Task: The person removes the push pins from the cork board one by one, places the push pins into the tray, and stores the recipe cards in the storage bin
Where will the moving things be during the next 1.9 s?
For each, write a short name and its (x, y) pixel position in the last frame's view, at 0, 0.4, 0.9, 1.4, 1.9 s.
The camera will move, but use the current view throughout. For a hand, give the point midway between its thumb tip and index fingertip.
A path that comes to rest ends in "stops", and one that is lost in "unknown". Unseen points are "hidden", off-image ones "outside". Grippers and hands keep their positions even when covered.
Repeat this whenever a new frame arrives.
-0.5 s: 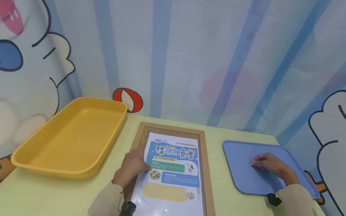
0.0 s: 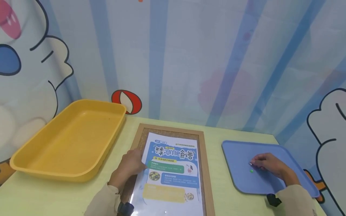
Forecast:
laminated recipe card: (169, 175) (169, 174) (169, 173) (168, 170) (164, 162)
left hand: (147, 159) (144, 157) (143, 157) (143, 155) (138, 151)

